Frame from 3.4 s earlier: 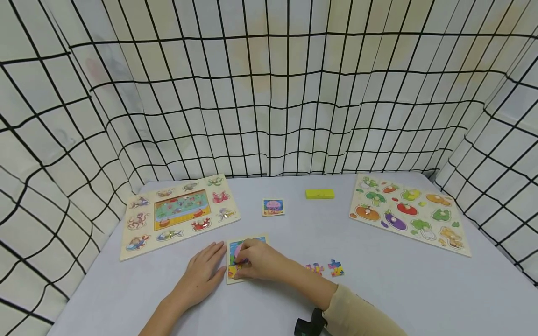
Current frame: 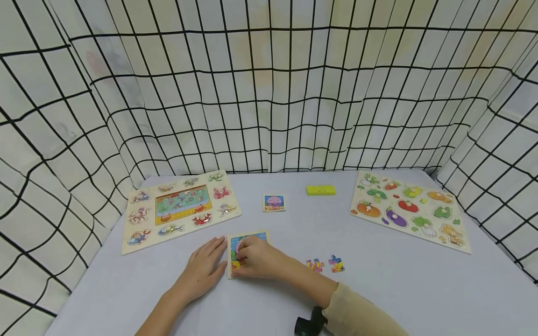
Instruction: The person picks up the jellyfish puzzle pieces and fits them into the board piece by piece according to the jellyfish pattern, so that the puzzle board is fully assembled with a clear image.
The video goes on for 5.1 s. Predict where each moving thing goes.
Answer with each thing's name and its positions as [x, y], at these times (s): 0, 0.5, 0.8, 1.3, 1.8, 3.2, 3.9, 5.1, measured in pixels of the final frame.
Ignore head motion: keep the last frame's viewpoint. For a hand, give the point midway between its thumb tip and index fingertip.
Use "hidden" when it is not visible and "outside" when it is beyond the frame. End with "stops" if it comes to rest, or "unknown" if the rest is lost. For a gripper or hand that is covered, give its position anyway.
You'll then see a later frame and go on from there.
right hand: [227, 269] [228, 267] [228, 266] [227, 264] [229, 263] [292, 260] [304, 268] [304, 266]

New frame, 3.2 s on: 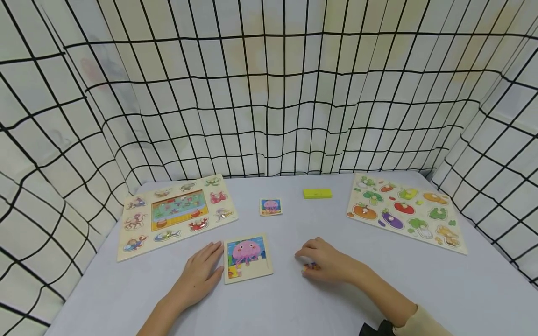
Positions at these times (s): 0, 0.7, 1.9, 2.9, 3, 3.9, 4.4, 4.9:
pink and yellow edge jigsaw piece: [310, 270] [311, 272] [310, 272] [297, 268] [294, 267] [263, 262] [250, 266] [246, 267]
right hand: [289, 264] [301, 271] [301, 270] [289, 260] [287, 259] [258, 256] [244, 257] [240, 260]

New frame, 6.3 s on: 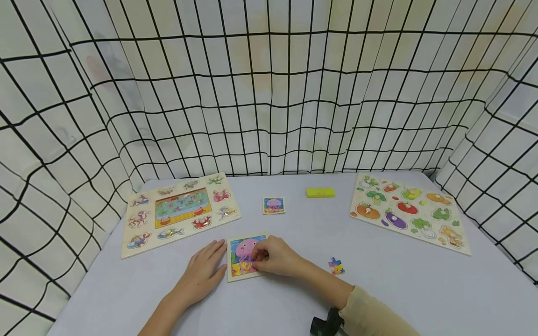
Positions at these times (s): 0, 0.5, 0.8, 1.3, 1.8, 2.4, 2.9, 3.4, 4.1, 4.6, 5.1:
blue and yellow corner jigsaw piece: [336, 266] [336, 266] [336, 266] [336, 266] [336, 266] [336, 266] [336, 266] [337, 266] [332, 269] [327, 268] [317, 264]
right hand: [243, 264] [243, 264] [247, 263] [261, 257] [290, 252] [312, 255] [326, 263] [329, 266] [323, 265] [316, 260] [306, 256]

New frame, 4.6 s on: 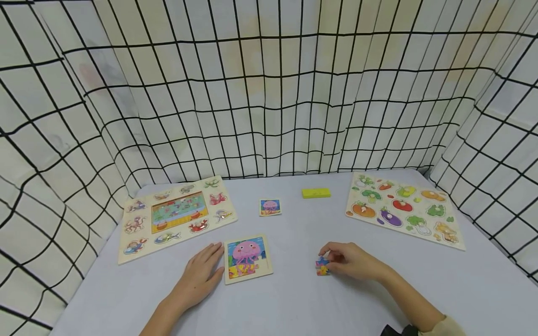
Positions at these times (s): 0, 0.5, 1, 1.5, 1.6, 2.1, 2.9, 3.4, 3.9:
blue and yellow corner jigsaw piece: [323, 267] [313, 263] [300, 260] [285, 258] [282, 258] [267, 262] [260, 263] stops
right hand: [312, 260] [302, 256] [290, 254] [276, 252] [272, 252] [257, 257] [249, 258] stops

